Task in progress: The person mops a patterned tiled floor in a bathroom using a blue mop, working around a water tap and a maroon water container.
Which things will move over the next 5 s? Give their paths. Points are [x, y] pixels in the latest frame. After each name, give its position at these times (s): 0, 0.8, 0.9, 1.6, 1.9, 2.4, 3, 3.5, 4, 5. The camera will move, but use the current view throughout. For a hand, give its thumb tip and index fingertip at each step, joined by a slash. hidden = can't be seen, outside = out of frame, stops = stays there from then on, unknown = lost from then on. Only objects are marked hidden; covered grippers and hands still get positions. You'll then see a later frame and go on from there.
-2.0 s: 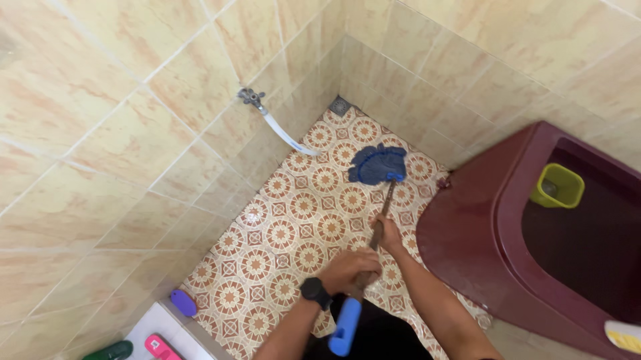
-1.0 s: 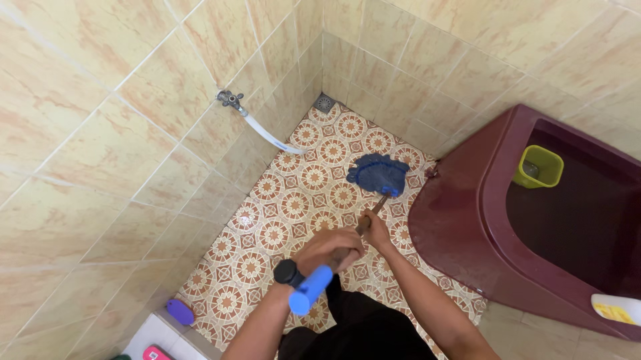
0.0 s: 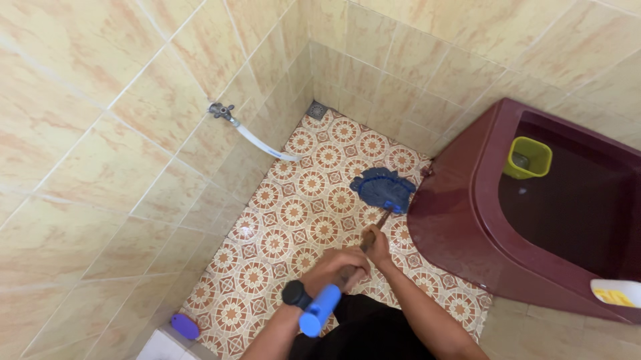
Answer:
blue mop with brown handle: [383, 219] [372, 223] [374, 224] [389, 189] [369, 200] [348, 218] [368, 183] [336, 202] [347, 191] [329, 203]
left hand: [369, 272]/[368, 271] [367, 282]/[368, 283] [372, 283]/[370, 285] [388, 257]/[387, 257] [352, 256]/[362, 253] [330, 272]/[337, 269] [364, 248]/[368, 245] [301, 231]/[306, 229] [332, 242]/[335, 238] [300, 234]/[305, 229]
right hand: [361, 239]/[365, 234] [355, 246]/[359, 243] [359, 242]/[362, 238] [378, 199]/[376, 204] [352, 221]/[352, 217] [334, 232]/[338, 239] [360, 193]/[357, 198] [318, 223]/[325, 223] [333, 213]/[333, 211] [318, 225]/[320, 222]

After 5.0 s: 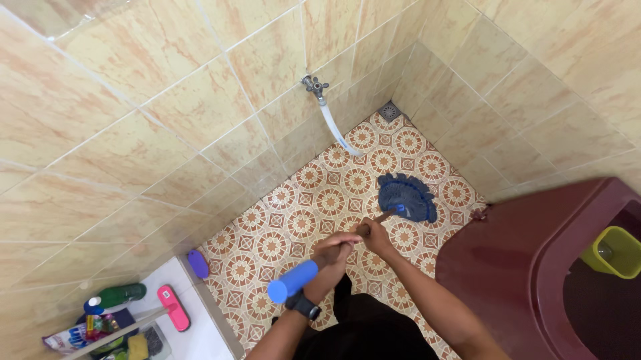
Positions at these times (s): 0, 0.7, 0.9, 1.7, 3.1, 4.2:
blue mop with brown handle: [382, 217] [402, 201] [385, 208] [379, 194] [365, 200] [346, 205]
left hand: [352, 242]/[359, 239] [384, 242]/[390, 239] [359, 238]/[367, 234] [361, 236]/[368, 232] [354, 246]/[359, 241] [329, 235]/[332, 227]
right hand: [357, 232]/[359, 229] [374, 222]/[378, 214] [358, 226]/[363, 220] [356, 215]/[364, 214] [353, 225]/[354, 218] [334, 229]/[335, 222]

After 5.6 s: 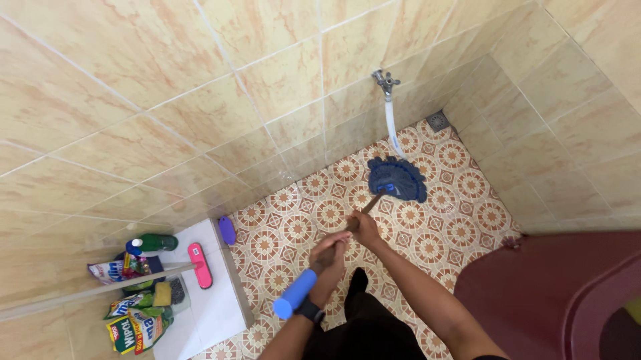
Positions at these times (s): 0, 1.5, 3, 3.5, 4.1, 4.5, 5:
blue mop with brown handle: [370, 205] [355, 218] [306, 240] [307, 235] [284, 252] [286, 247] [272, 261]
left hand: [346, 241]/[351, 236] [334, 280]/[339, 275] [263, 278]/[269, 275] [280, 299]/[281, 293] [236, 292]/[240, 284] [254, 302]/[255, 295] [226, 321]/[230, 315]
right hand: [345, 224]/[349, 219] [332, 237]/[340, 237] [290, 258]/[291, 254] [292, 260]/[297, 257] [279, 269]/[277, 263] [272, 271]/[282, 271] [261, 281]/[267, 278]

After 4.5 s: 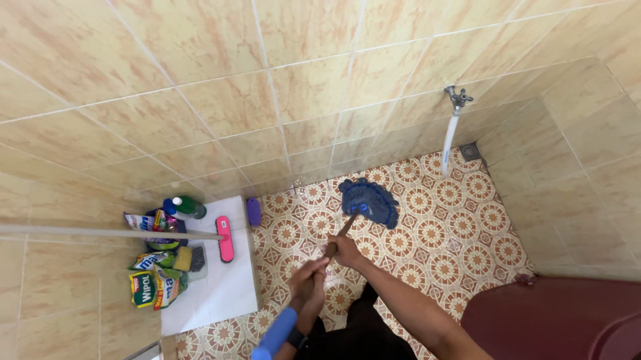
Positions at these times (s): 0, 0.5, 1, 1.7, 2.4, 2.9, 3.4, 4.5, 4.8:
blue mop with brown handle: [347, 226] [334, 236] [329, 251] [313, 257] [288, 259] [269, 260] [261, 264] [253, 265] [275, 258]
left hand: [321, 267]/[325, 260] [299, 278]/[304, 272] [301, 301]/[307, 290] [266, 304]/[274, 298] [243, 323]/[248, 320] [218, 302]/[225, 298] [205, 331]/[209, 331] [200, 322]/[207, 323] [233, 304]/[240, 303]
right hand: [320, 250]/[329, 251] [309, 257]/[314, 255] [306, 275]/[314, 274] [283, 270]/[296, 275] [270, 276]/[272, 272] [251, 274]/[254, 267] [247, 281]/[249, 281] [239, 281]/[240, 279] [261, 274]/[262, 266]

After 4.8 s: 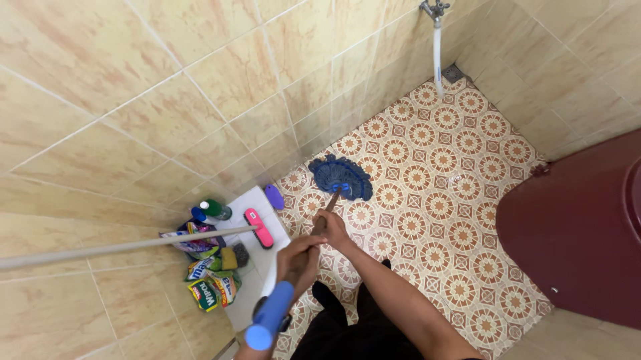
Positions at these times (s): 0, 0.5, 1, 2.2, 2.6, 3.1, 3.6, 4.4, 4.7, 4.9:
blue mop with brown handle: [330, 203] [367, 190] [396, 183] [440, 143] [450, 132] [458, 142] [471, 143] [484, 164] [501, 171] [508, 174]
left hand: [315, 244]/[323, 240] [353, 248]/[360, 244] [369, 219]/[378, 216] [430, 177]/[444, 175] [433, 146]/[448, 143] [442, 169]/[454, 169] [449, 148]/[466, 147] [461, 166]/[475, 168] [481, 186]/[496, 189] [487, 192]/[504, 196]
right hand: [317, 230]/[316, 222] [349, 211]/[347, 213] [369, 204]/[368, 202] [404, 170]/[405, 165] [412, 157]/[412, 152] [424, 163]/[423, 163] [430, 163]/[433, 157] [439, 177]/[445, 173] [456, 188]/[459, 183] [462, 188]/[464, 188]

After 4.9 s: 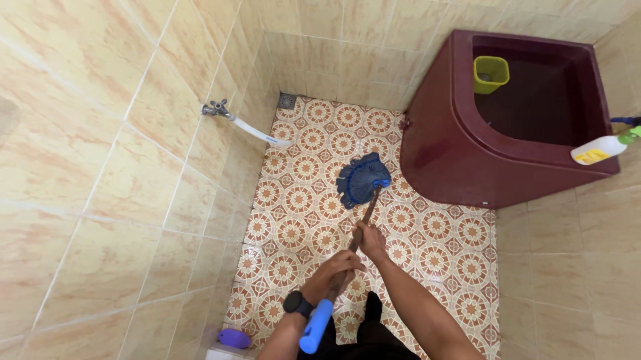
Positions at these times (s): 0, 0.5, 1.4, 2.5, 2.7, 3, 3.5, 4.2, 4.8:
blue mop with brown handle: [369, 211] [378, 219] [409, 222] [437, 246] [440, 253] [456, 247] [468, 259] [490, 259] [494, 248]
left hand: [355, 274]/[368, 270] [359, 269]/[372, 266] [395, 263]/[398, 257] [414, 291]/[425, 291] [419, 299]/[429, 300] [433, 304]/[442, 305] [447, 296]/[453, 295] [482, 297]/[488, 292] [473, 308]/[489, 303]
right hand: [353, 230]/[355, 227] [357, 238]/[358, 233] [383, 240]/[385, 233] [406, 253]/[408, 252] [404, 264]/[410, 259] [426, 257]/[428, 249] [426, 266]/[428, 263] [443, 266]/[448, 264] [454, 264]/[464, 259]

